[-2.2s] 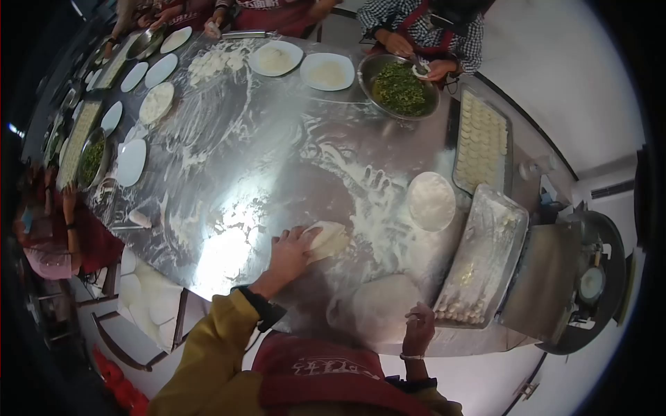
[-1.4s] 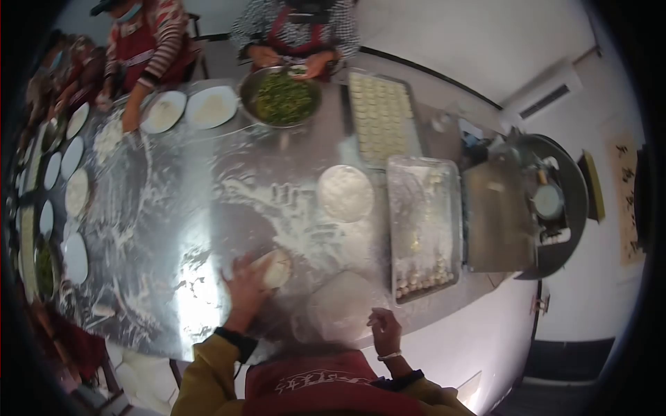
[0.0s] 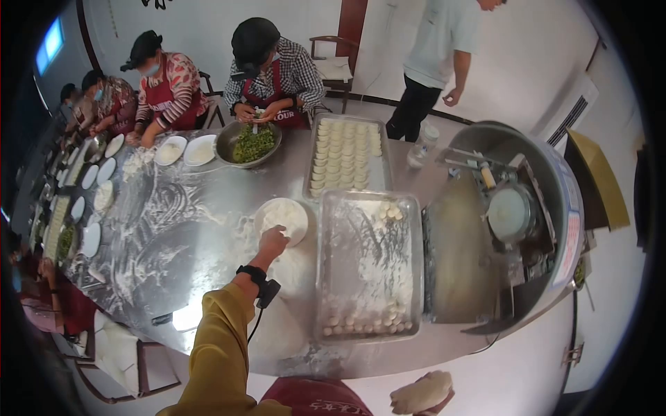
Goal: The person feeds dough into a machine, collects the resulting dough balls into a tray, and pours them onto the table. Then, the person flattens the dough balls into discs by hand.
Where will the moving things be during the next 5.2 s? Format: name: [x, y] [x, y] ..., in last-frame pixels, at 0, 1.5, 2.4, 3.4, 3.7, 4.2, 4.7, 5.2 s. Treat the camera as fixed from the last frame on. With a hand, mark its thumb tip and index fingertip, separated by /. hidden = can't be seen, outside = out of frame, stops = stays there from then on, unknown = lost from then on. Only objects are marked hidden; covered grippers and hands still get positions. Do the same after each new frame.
large lump of dough: [421, 393] [467, 388] [625, 197] hidden hidden hidden hidden hidden
left hand: [288, 239]/[285, 231] [373, 297]/[384, 289] [348, 379]/[349, 367] [270, 369]/[273, 358] [212, 334]/[215, 323] [209, 275]/[215, 268] [264, 286]/[269, 289] [238, 234]/[241, 225]
right hand: [445, 383]/[434, 376] [491, 373]/[483, 371] unknown

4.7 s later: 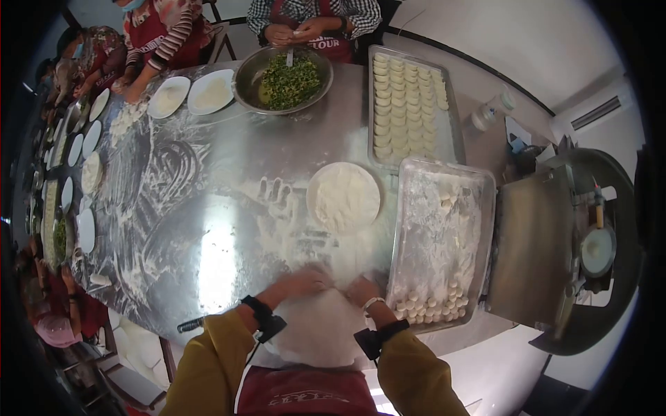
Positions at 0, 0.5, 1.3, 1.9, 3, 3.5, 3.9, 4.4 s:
left hand: [325, 286]/[329, 286] [284, 218]/[286, 204] [326, 251]/[329, 243] [342, 232]/[345, 226] [387, 250]/[396, 235] [388, 298]/[396, 283] [408, 327]/[404, 304] [433, 284]/[427, 265]
right hand: [349, 286]/[352, 282] [375, 224]/[389, 213] [360, 259]/[365, 247] [343, 227]/[352, 224] [452, 204]/[469, 194] [419, 299]/[433, 282] [403, 330]/[422, 311] [422, 320]/[436, 298]

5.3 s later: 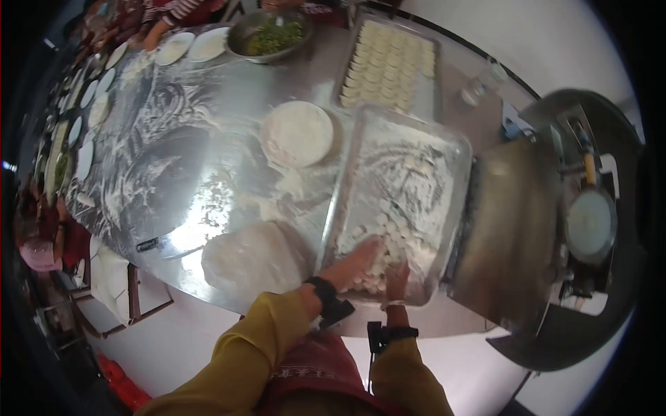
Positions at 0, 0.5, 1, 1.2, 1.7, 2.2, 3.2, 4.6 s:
handful of dough balls: [383, 256] [348, 228] [160, 190] [140, 173] [148, 176] stops
left hand: [378, 264]/[384, 247] [337, 223]/[344, 217] [145, 184]/[151, 178] [114, 170]/[121, 163] [107, 174]/[109, 166] [117, 149]/[116, 142] [117, 132]/[114, 120] [131, 136]/[132, 127]
right hand: [384, 270]/[400, 252] [335, 229]/[352, 218] [145, 192]/[151, 175] [142, 184]/[148, 166] [191, 160]/[201, 141] [185, 159]/[191, 139] [188, 157]/[201, 144] [180, 155]/[190, 139]

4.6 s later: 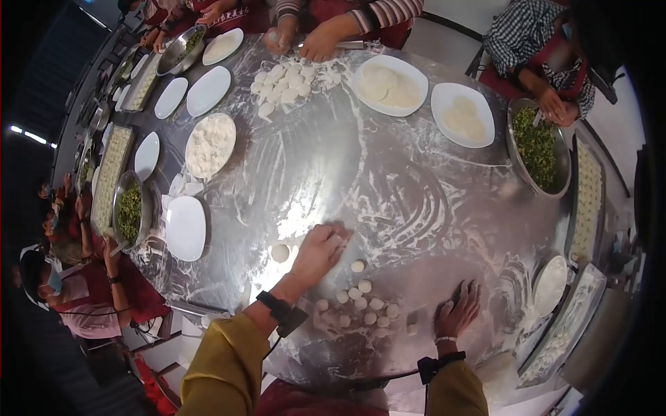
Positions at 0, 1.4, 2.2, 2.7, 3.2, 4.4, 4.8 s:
small dough ball: [338, 240] [300, 159] stops
small dough ball: [358, 266] [336, 272] [327, 274] [320, 266] [314, 258] [343, 194] [343, 194]
small dough ball: hidden hidden hidden hidden hidden [296, 299] [292, 286]
left hand: [344, 251]/[347, 236] [335, 283]/[335, 270] [325, 282]/[327, 268] [355, 273]/[359, 242] [316, 264]/[311, 230] [293, 302]/[292, 291] [307, 277]/[298, 251]

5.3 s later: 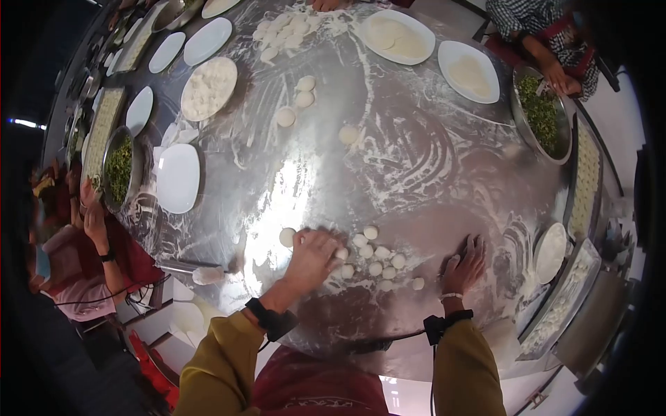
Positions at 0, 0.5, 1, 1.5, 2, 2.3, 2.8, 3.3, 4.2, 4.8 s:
small dough ball: [341, 253] [316, 245] [290, 236] [290, 236] [290, 236] [290, 236] [290, 236] hidden hidden hidden
small dough ball: [359, 240] [359, 240] [361, 239] [332, 239] [318, 234] [310, 230] [310, 230] hidden hidden hidden
small dough ball: [370, 232] [370, 232] [370, 232] [370, 232] [370, 232] [369, 231] [349, 229] [328, 227] hidden hidden
left hand: [337, 257]/[336, 244] [342, 191]/[337, 157] [353, 246]/[362, 230] [337, 247]/[328, 225] [338, 204]/[342, 176] [369, 240]/[373, 226] [369, 209]/[368, 176] [325, 251]/[313, 221] [483, 313]/[503, 288] [499, 411]/[520, 398]

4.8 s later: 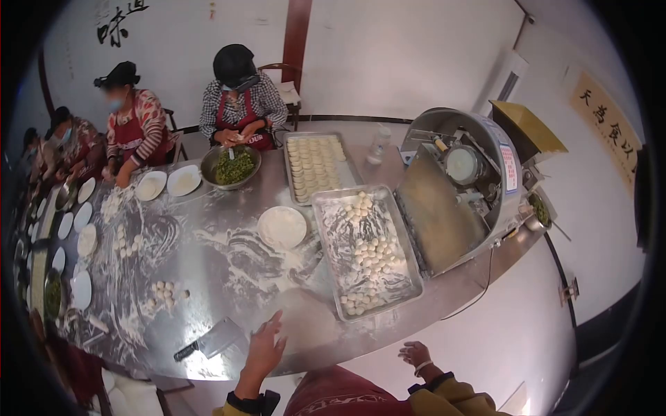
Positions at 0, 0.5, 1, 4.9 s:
left hand: [286, 340]/[279, 312] [321, 370]/[307, 353] [416, 336]/[406, 324] unknown
right hand: [406, 344]/[403, 341] [488, 275]/[487, 275] [509, 221]/[512, 208] unknown

